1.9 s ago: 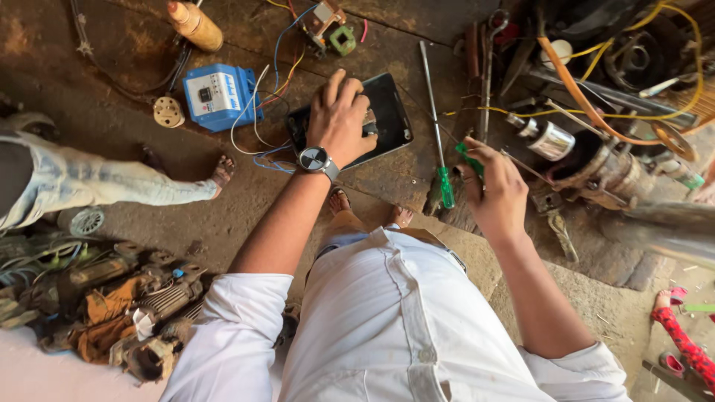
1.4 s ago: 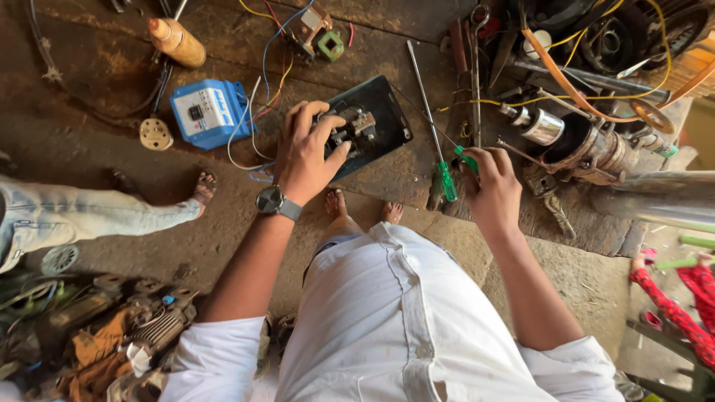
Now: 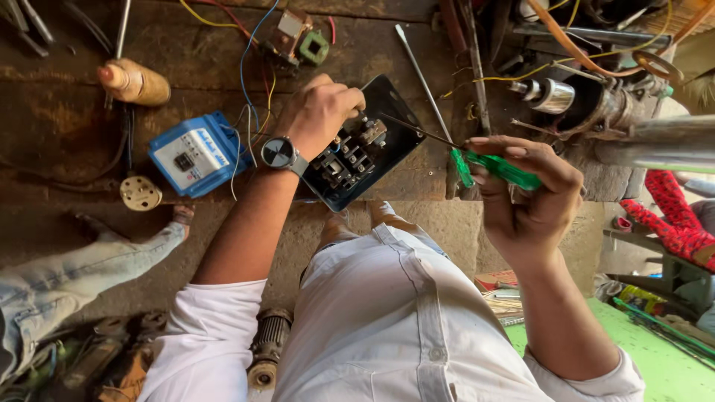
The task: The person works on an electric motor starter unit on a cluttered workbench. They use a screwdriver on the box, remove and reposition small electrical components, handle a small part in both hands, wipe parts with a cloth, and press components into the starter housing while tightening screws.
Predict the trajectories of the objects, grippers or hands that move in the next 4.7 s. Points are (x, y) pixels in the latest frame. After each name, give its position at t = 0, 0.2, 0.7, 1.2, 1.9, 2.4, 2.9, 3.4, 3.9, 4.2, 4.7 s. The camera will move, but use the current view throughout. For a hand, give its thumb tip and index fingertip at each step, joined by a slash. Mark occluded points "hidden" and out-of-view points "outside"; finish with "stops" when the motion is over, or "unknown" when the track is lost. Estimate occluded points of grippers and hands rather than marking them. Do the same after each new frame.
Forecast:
green-handled screwdriver with dark shaft: (460, 148) (446, 145) (449, 143) (444, 145) (455, 147) (455, 150) (440, 141) (411, 121) (407, 95) (407, 98) (402, 107)
left hand: (354, 109)/(357, 106) (360, 113)/(361, 110) (365, 110)/(355, 105) (356, 105)/(352, 106) (378, 119)/(365, 109) (365, 103)/(353, 96) (360, 109)/(363, 117) (368, 110)/(370, 111) (357, 107)/(358, 108) (360, 105)/(371, 109) (364, 113)/(371, 111)
right hand: (480, 164)/(517, 153) (465, 158)/(496, 146) (468, 153)/(497, 143) (460, 152)/(490, 143) (474, 153)/(506, 149) (472, 157)/(504, 148) (458, 146)/(485, 134) (439, 118)/(429, 105) (454, 56)/(436, 56) (461, 38)/(446, 60) (451, 72)/(430, 71)

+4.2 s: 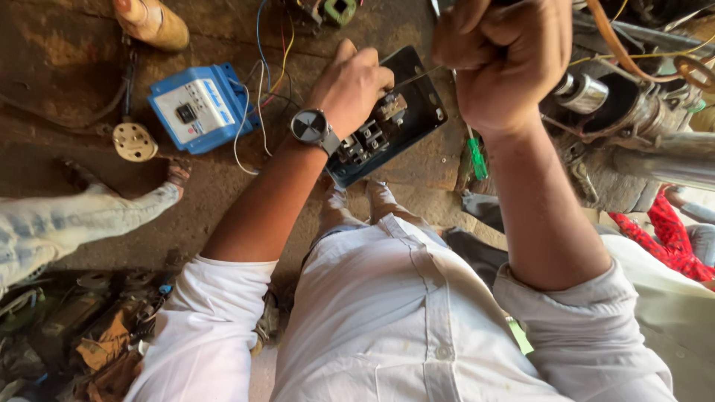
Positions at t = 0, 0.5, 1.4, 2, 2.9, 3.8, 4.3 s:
green-handled screwdriver with dark shaft: (436, 68) (431, 75) (431, 72) (429, 67) (425, 84) (430, 81) (435, 73)
left hand: (378, 77)/(388, 83) (381, 86)/(388, 85) (384, 83)/(385, 91) (378, 87)/(383, 92) (383, 85)/(383, 93) (376, 80)/(371, 88) (379, 89)/(377, 90)
right hand: (508, 4)/(487, 28) (495, 39)/(469, 38) (503, 26)/(473, 36) (504, 14)/(471, 39) (488, 70)/(462, 64) (508, 54)/(466, 62) (514, 35)/(474, 52)

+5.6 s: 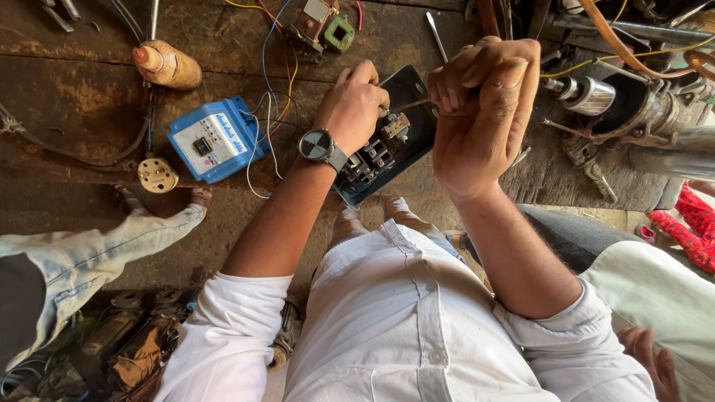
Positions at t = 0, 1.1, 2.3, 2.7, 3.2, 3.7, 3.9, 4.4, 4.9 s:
green-handled screwdriver with dark shaft: (433, 99) (424, 104) (425, 113) (433, 98) (438, 98) (428, 82) (428, 97) (426, 98) (432, 93)
left hand: (381, 108)/(384, 106) (388, 110)/(384, 106) (385, 105)/(387, 107) (388, 107)/(388, 108) (392, 104)/(389, 103) (390, 105)/(388, 105) (384, 99)/(387, 96) (383, 95)/(379, 94) (380, 89)/(382, 91)
right hand: (514, 72)/(479, 85) (505, 86)/(470, 94) (511, 86)/(478, 84) (507, 64)/(483, 72) (526, 47)/(500, 52) (493, 34)/(474, 47) (502, 52)/(482, 68) (495, 44)/(473, 70) (510, 43)/(482, 70)

